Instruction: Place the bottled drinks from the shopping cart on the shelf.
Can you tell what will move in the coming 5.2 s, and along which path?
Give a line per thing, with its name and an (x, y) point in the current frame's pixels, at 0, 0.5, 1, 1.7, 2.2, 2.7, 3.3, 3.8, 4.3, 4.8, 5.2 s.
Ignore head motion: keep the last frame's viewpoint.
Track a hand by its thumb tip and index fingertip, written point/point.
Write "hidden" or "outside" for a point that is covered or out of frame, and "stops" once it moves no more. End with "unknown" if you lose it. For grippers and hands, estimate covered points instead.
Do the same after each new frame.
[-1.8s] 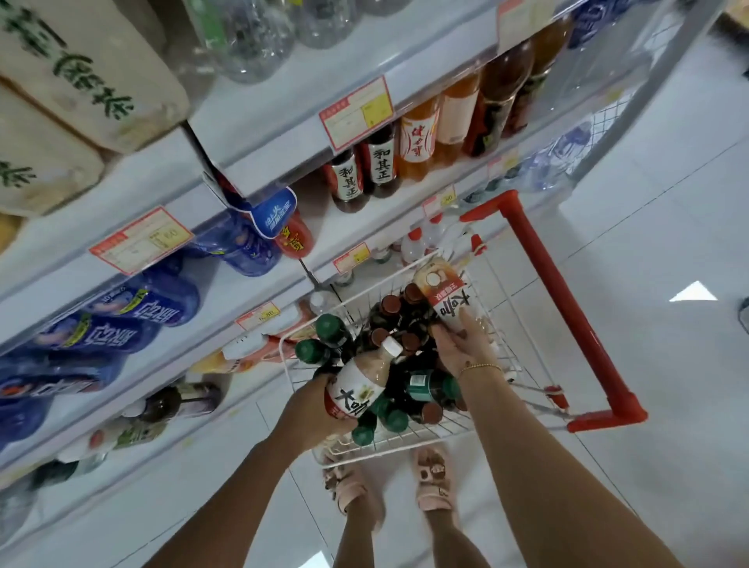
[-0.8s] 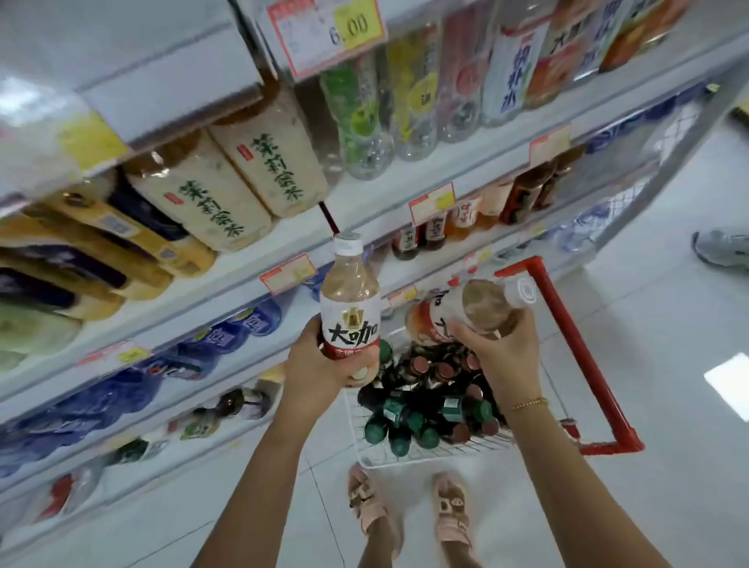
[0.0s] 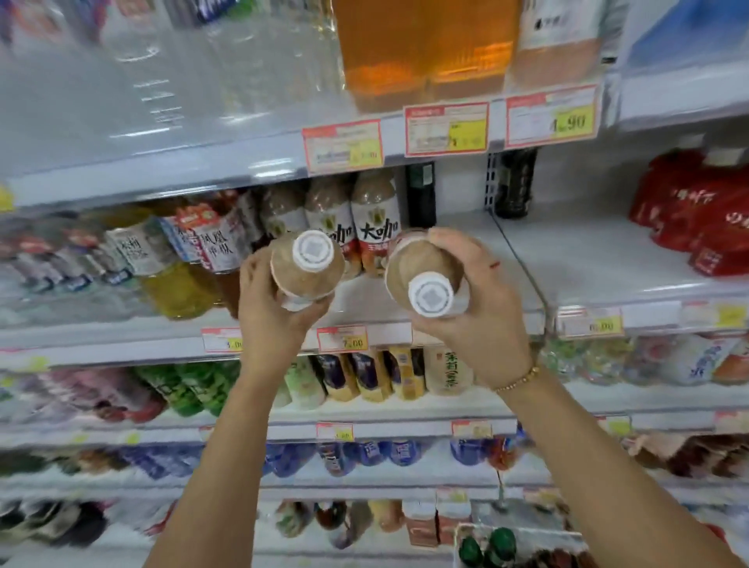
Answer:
coconut latte bottle with white cap: (304, 269) (312, 252) (298, 248) (272, 253) stops
coconut latte bottle with white cap: (424, 272) (364, 245) (349, 243) (321, 246) (328, 240) stops
dark Americano bottle with green cap: hidden hidden hidden hidden hidden (501, 543) (506, 548) (524, 437) (493, 236) (447, 234) (420, 243)
dark Americano bottle with green cap: hidden hidden hidden hidden hidden hidden outside (649, 475) (594, 224) (474, 228) (452, 238)
left hand: (333, 295)/(293, 247) (332, 284)/(301, 254) (325, 284)/(282, 261) (287, 295)/(274, 291) (457, 465)/(436, 473) (489, 548)/(484, 521) (514, 560)/(508, 531) (526, 465)/(530, 423) (496, 243)/(476, 207) (461, 191)/(446, 179) (445, 256)/(417, 241)
right hand: (404, 313)/(428, 240) (348, 251)/(373, 203) (348, 295)/(368, 263) (324, 295)/(351, 269) (533, 424)/(541, 432) outside outside (676, 522)/(716, 506) (613, 213)/(643, 184) (464, 193)/(463, 186) (455, 270)/(449, 238)

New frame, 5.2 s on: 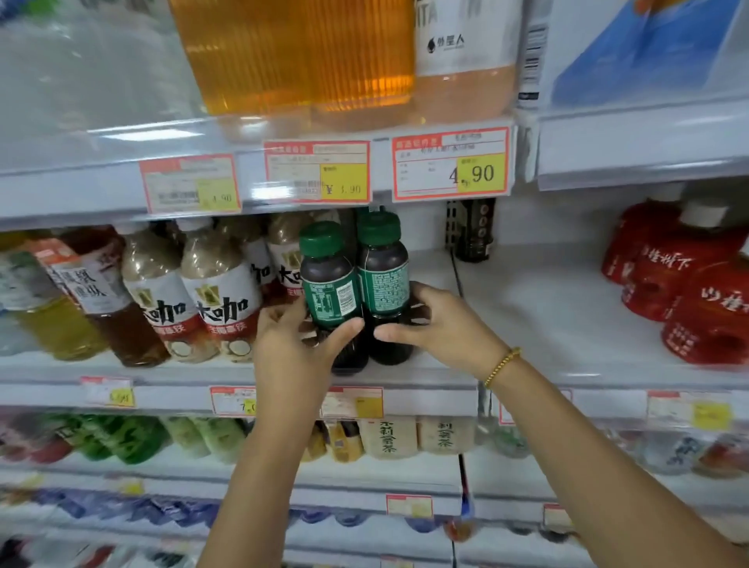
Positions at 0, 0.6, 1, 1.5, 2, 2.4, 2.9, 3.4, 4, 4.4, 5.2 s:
dark Americano bottle with green cap: (334, 295) (272, 298) (272, 297) (271, 296) (270, 297) (272, 296) (271, 295) (278, 296) (289, 297) (299, 294) (322, 285)
dark Americano bottle with green cap: (385, 287) (325, 294) (322, 291) (325, 289) (325, 289) (328, 290) (328, 292) (349, 288) (368, 288) (386, 266) (394, 215)
dark Americano bottle with green cap: (366, 222) (366, 222) (369, 217) (373, 215) (363, 217) (354, 216) (324, 232) stops
left hand: (357, 315)/(331, 292) (360, 332)/(244, 310) (355, 335)/(249, 305) (356, 335)/(248, 304) (355, 336)/(249, 304) (352, 336)/(250, 301) (302, 325)/(264, 305) (304, 330)/(276, 304) (311, 331)/(284, 305) (328, 332)/(295, 301) (345, 323)/(317, 294)
right hand: (372, 332)/(376, 289) (384, 268)/(390, 251) (352, 240)/(388, 221) (365, 239)/(392, 219) (364, 251)/(378, 235) (353, 250)/(378, 234) (349, 304)/(362, 283) (335, 330)/(336, 277) (357, 337)/(374, 288) (370, 310)/(387, 281) (384, 241)/(410, 225)

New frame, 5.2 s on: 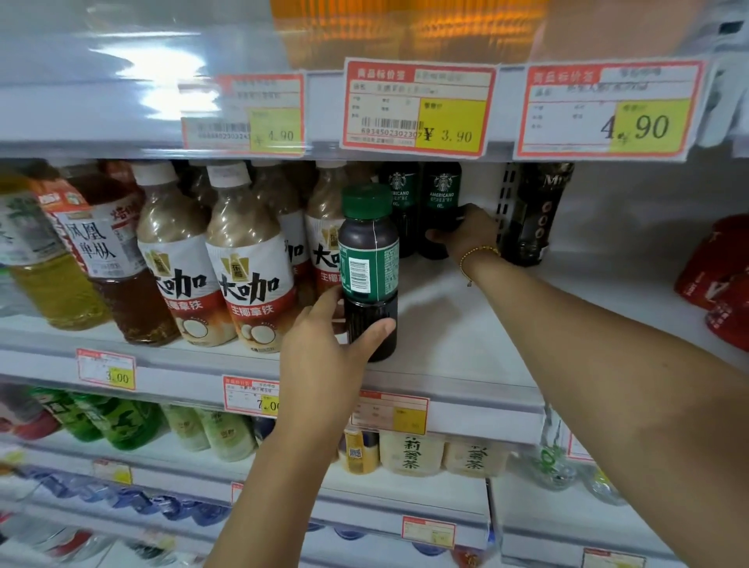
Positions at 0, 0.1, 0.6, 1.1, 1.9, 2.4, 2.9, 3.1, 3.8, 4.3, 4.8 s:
dark Americano bottle with green cap: (370, 271) (373, 270) (397, 271) (410, 258) (397, 214) stops
dark Americano bottle with green cap: hidden hidden hidden hidden hidden hidden hidden hidden outside outside (280, 499)
left hand: (390, 318)/(357, 282) (392, 317)/(363, 284) (418, 327)/(374, 287) (397, 326)/(378, 302) (407, 363)/(372, 340) (418, 413)/(402, 436) outside outside outside outside (272, 447)/(287, 411)
right hand: (424, 233)/(454, 218) (429, 240)/(470, 216) (405, 320)/(394, 276) (402, 314)/(405, 271) (391, 245)/(412, 229) (414, 273)/(413, 283) outside outside outside outside outside

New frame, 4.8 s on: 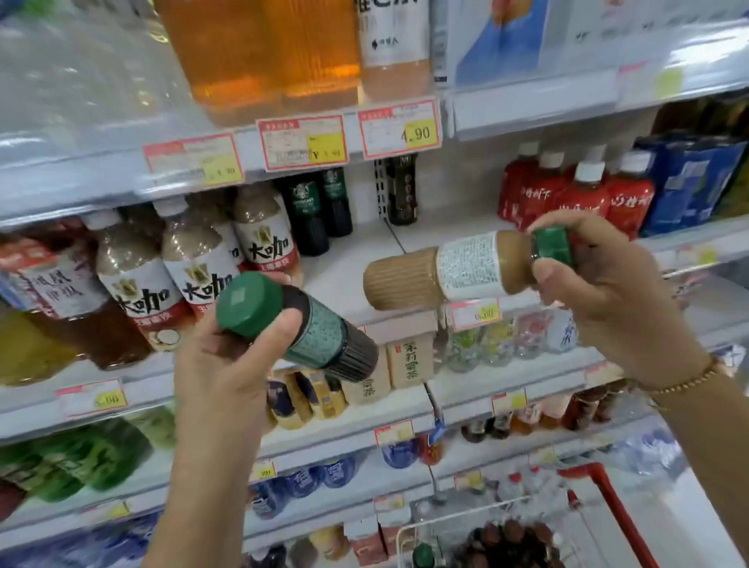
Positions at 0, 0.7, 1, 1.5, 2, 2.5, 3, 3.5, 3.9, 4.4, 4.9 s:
dark Americano bottle with green cap: (307, 331) (345, 248) (344, 251) (344, 249) (339, 243) (339, 234) (340, 233) (350, 227) (347, 224) (343, 205) (336, 200)
tan caffe latte bottle with green cap: (466, 268) (424, 225) (423, 228) (428, 230) (409, 210) (373, 193) (366, 189) stops
left hand: (296, 313)/(298, 295) (362, 222)/(345, 210) (367, 274)/(337, 253) (365, 275)/(336, 254) (358, 265)/(337, 249) (352, 257)/(334, 248) (352, 263)/(339, 253) (353, 272)/(327, 251) (356, 272)/(343, 247) (359, 288)/(364, 285) (384, 302)/(385, 294)
right hand: (528, 271)/(530, 241) (399, 191)/(417, 189) (414, 286)/(416, 249) (419, 288)/(415, 250) (398, 254)/(407, 234) (376, 214)/(379, 217) (372, 210)/(379, 208) (341, 261)/(343, 231) (350, 259)/(349, 232) (336, 222)/(347, 207) (339, 224)/(352, 223)

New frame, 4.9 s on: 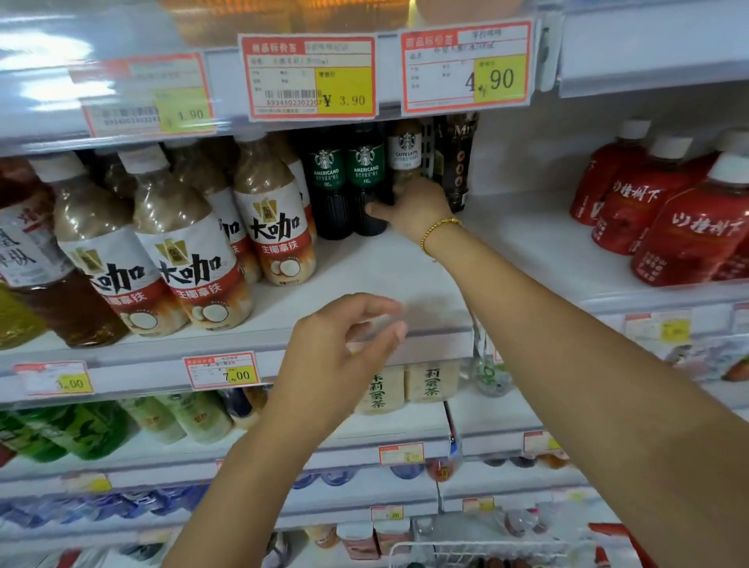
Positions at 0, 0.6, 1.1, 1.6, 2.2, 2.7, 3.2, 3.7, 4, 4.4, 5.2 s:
dark Americano bottle with green cap: hidden outside outside outside outside (252, 388) (339, 252) (369, 238) (368, 237) (366, 236) (356, 227)
dark Americano bottle with green cap: hidden outside outside outside outside (630, 459) (485, 221) (454, 237) (462, 231) (448, 226) (427, 218)
left hand: (405, 324)/(409, 313) outside outside outside outside/(357, 541) (245, 334)/(182, 219) (352, 203)/(327, 155) (401, 248)/(377, 205) (400, 275)/(367, 233) (385, 288)/(367, 242) (375, 278)/(346, 254)
right hand: (367, 206)/(384, 205) outside outside outside outside (661, 404)/(709, 328) (512, 189)/(533, 142) (408, 245)/(444, 189) (442, 261)/(464, 224) (442, 270)/(460, 226) (416, 278)/(433, 241)

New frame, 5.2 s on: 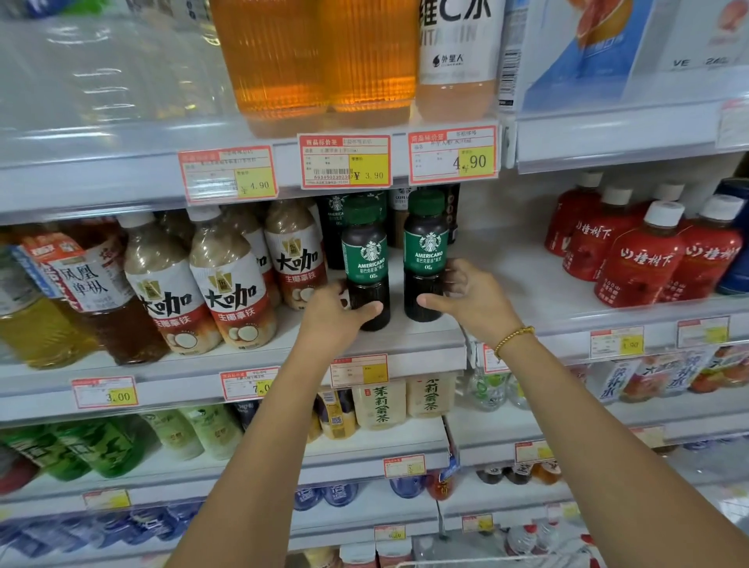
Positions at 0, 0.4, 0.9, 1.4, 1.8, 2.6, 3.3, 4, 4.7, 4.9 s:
dark Americano bottle with green cap: (366, 260) (355, 250) (337, 238) stops
dark Americano bottle with green cap: (425, 253) (402, 243) (377, 233) stops
dark Americano bottle with green cap: hidden hidden hidden hidden hidden outside outside outside (323, 412) (316, 314)
dark Americano bottle with green cap: outside outside outside outside outside outside outside outside (512, 408) (504, 312)
left hand: (382, 302)/(356, 282) (370, 292)/(350, 291) (345, 275)/(322, 284) (333, 281)/(326, 282) (366, 283)/(358, 300) outside outside outside (307, 426)/(301, 380) (301, 324)/(295, 268)
right hand: (416, 302)/(429, 271) (393, 291)/(407, 265) (368, 269)/(384, 251) (364, 261)/(387, 241) (386, 264)/(394, 261) outside outside outside (549, 446)/(560, 399) (539, 341)/(542, 285)

